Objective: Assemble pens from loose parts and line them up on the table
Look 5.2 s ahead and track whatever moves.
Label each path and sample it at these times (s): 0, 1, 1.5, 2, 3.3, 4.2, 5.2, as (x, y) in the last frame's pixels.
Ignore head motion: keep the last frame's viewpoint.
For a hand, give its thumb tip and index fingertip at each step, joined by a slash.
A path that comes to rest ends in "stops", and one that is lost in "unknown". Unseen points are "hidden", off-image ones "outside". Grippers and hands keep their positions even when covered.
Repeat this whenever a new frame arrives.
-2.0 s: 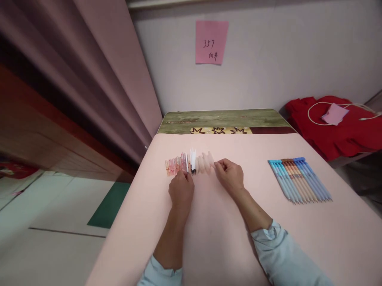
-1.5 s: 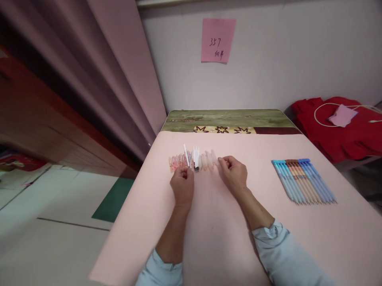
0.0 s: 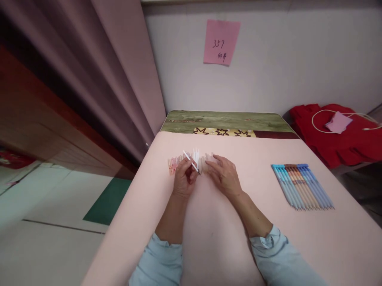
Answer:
white pen refill: (191, 162) (187, 161) (173, 159) (177, 160) (181, 157) (189, 158) (218, 160)
left hand: (192, 160)/(191, 164) (187, 160)/(187, 162) (174, 159)/(175, 161) (176, 159)/(178, 160) (181, 156)/(182, 158) (191, 158)/(190, 159) (163, 163)/(163, 161)
right hand: (211, 170)/(209, 161) (218, 171)/(211, 160) (218, 169)/(217, 168) (220, 168)/(219, 168) (219, 166)/(216, 165) (216, 167)/(214, 166) (216, 166)/(218, 164)

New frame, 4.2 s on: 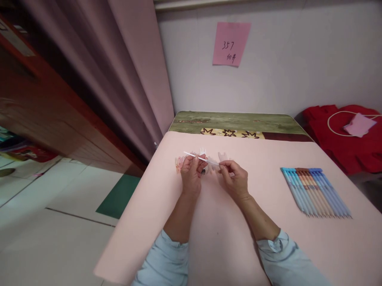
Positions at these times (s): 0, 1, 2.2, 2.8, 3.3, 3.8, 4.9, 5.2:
white pen refill: (196, 156) (225, 160) (219, 158) (221, 156) (221, 157) (221, 156) (212, 159) (211, 161)
frosted pen grip section: (215, 164) (224, 164) (220, 163) (221, 161) (221, 162) (221, 161) (217, 165) (215, 166)
clear pen upper barrel: hidden hidden hidden hidden hidden (194, 160) (198, 152) (194, 153)
left hand: (198, 157)/(197, 158) (171, 161)/(170, 159) (198, 167)/(197, 148) (194, 169)/(199, 150) (191, 171)/(199, 155) (191, 169)/(200, 157) (208, 156)/(193, 147) (197, 148)/(191, 148)

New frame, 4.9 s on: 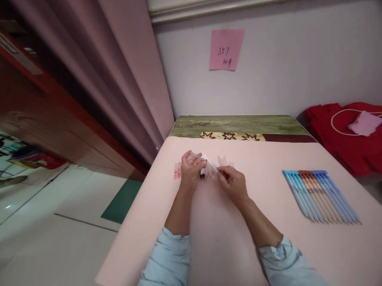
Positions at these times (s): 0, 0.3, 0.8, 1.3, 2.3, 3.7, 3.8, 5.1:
left hand: (206, 162)/(192, 152) (195, 154)/(190, 154) (193, 155)/(186, 154) (203, 158)/(199, 155) (205, 158)/(204, 161) (207, 159)/(206, 163) (207, 160)/(205, 163) (210, 162)/(209, 164)
right hand: (219, 175)/(216, 172) (219, 177)/(215, 174) (218, 179)/(213, 177) (221, 170)/(223, 166) (221, 169)/(222, 168) (218, 172)/(218, 173) (216, 173)/(219, 172) (215, 171)/(217, 176)

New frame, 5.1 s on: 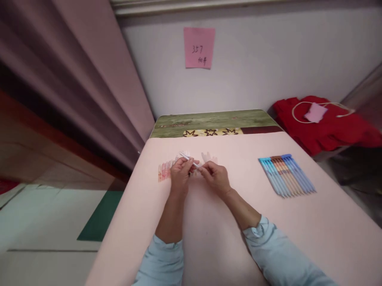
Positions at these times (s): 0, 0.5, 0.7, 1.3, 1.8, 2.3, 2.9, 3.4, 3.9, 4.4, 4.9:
frosted pen grip section: (198, 168) (202, 179) (219, 200) (265, 179) (267, 180) (270, 188) stops
clear pen upper barrel: (186, 157) (190, 160) (212, 180) (256, 167) (259, 168) stops
clear pen upper barrel: hidden hidden hidden hidden hidden hidden hidden hidden (181, 166) (175, 162) (168, 156)
left hand: (194, 159)/(193, 162) (196, 167)/(195, 167) (220, 186)/(216, 185) (207, 205)/(205, 200) (206, 204)/(208, 204) (205, 206)/(207, 206) (159, 154)/(157, 154) (176, 156)/(175, 160) (177, 159)/(176, 161) unknown
right hand: (199, 168)/(202, 172) (203, 176)/(200, 183) (220, 201)/(219, 203) (273, 186)/(272, 184) (273, 186)/(272, 185) (221, 174)/(223, 176) (215, 164)/(215, 167) (210, 163)/(211, 167) (210, 164)/(211, 168) (211, 164)/(212, 168) (227, 157)/(224, 159)

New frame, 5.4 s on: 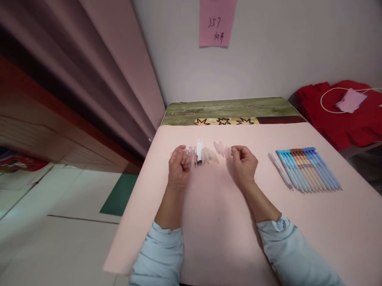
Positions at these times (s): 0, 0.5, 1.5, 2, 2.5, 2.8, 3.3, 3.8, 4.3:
clear pen upper barrel: (186, 153) (178, 157) hidden hidden (174, 156) (176, 156) hidden hidden hidden
white pen refill: hidden (201, 150) (197, 158) (192, 155) (183, 151) (185, 150) (189, 151) (189, 150) (195, 152)
frosted pen grip section: hidden hidden hidden (214, 150) (203, 161) stops
left hand: (179, 149)/(183, 149) (181, 154)/(185, 155) (196, 156)/(195, 159) (192, 154)/(192, 157) (183, 149)/(183, 153) (185, 149)/(183, 153) (190, 149)/(188, 153) (190, 149)/(187, 153) (198, 153)/(195, 155)
right hand: (234, 150)/(231, 151) (203, 141)/(208, 144) (189, 144)/(194, 149) (215, 148)/(217, 146) (206, 162)/(208, 163) (206, 164)/(207, 164) (205, 163)/(206, 162) stops

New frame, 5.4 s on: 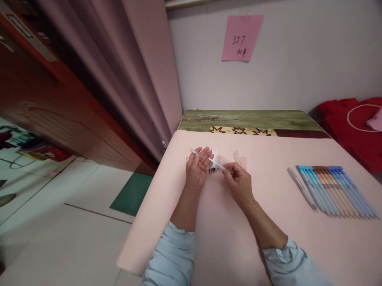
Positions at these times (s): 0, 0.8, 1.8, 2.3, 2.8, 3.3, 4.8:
clear pen upper barrel: (196, 154) (208, 155) (206, 153) (206, 153) (206, 153) (208, 153) (298, 174)
frosted pen grip section: (221, 167) (226, 166) (219, 164) (220, 165) (221, 165) (221, 166) (306, 190)
left hand: (198, 151)/(201, 150) (213, 155)/(212, 155) (210, 154)/(212, 154) (211, 155)/(212, 155) (211, 155)/(213, 155) (213, 156)/(214, 155) (202, 163)/(203, 163)
right hand: (224, 171)/(223, 169) (225, 167)/(228, 164) (223, 167)/(222, 167) (224, 167)/(222, 172) (222, 168)/(221, 169) (222, 168)/(223, 171) (309, 193)/(310, 195)

